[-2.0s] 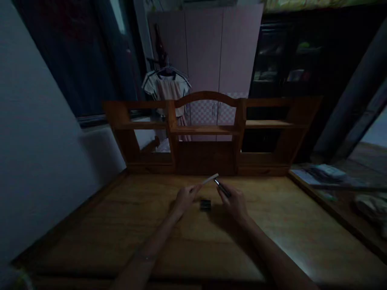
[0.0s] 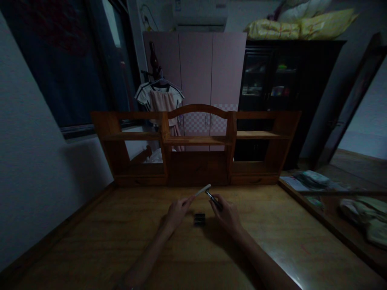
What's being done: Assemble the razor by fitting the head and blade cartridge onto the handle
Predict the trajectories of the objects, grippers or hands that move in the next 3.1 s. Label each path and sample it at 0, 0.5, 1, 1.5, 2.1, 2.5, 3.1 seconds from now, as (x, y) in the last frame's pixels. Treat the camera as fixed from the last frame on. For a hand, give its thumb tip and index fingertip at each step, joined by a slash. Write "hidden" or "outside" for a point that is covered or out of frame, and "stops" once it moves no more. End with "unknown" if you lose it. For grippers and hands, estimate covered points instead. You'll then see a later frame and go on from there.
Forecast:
left hand: (193, 197)/(193, 205) (192, 198)/(191, 204) (190, 197)/(189, 203) (190, 198)/(186, 207) stops

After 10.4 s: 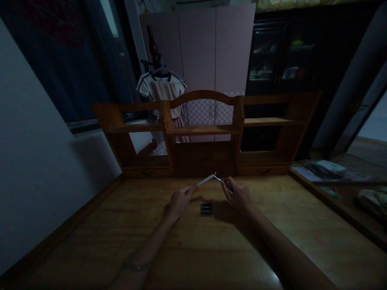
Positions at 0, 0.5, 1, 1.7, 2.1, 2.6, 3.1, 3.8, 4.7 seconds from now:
slim pale cleaning brush: (200, 184) (200, 184) (201, 186) (201, 184) (200, 183) (197, 181) (192, 177) (200, 183) (194, 179)
black and silver razor handle: (224, 184) (224, 184) (223, 186) (229, 176) (229, 176) (226, 177) (226, 178) (228, 178) (223, 177)
right hand: (224, 184)/(224, 185) (222, 185)/(223, 185) (221, 187)/(221, 187) (229, 178)/(226, 176) (233, 173)/(230, 176) (229, 176)/(227, 179) (229, 176)/(226, 178) (229, 177)/(226, 178) (227, 178)/(223, 175)

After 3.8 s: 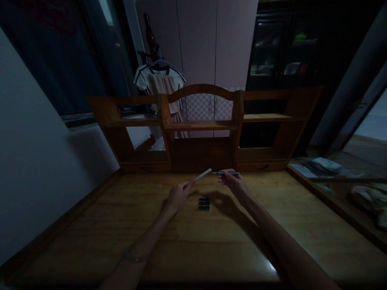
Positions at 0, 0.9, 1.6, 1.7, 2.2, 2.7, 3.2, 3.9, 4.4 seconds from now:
black and silver razor handle: (226, 173) (221, 172) (222, 173) (222, 174) (220, 176) (218, 177) stops
right hand: (227, 172)/(224, 173) (225, 174)/(221, 170) (224, 175)/(221, 171) (224, 175)/(220, 172) (220, 178)/(220, 177) (219, 179)/(220, 178) (220, 178)/(218, 179) (220, 178)/(216, 182) (219, 179)/(215, 185)

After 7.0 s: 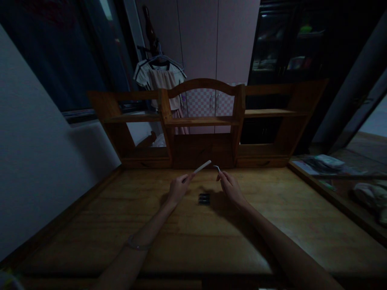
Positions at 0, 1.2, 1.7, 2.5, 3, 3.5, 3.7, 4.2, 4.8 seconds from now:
slim pale cleaning brush: (197, 171) (198, 173) stops
left hand: (192, 176)/(189, 185) (195, 178)/(193, 184) (197, 178)/(195, 186) (199, 180)/(197, 187) (198, 179)/(195, 187) stops

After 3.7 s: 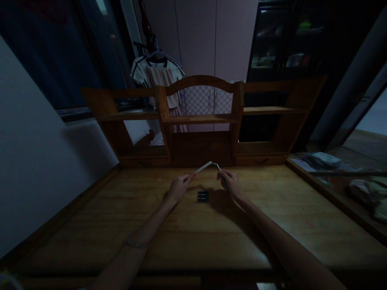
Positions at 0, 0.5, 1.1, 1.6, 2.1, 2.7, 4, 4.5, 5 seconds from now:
right hand: (221, 170)/(219, 179) (220, 171)/(216, 179) (217, 173)/(214, 179) (223, 169)/(218, 175) (221, 170)/(218, 176) (220, 171)/(217, 177) (215, 176)/(217, 173) stops

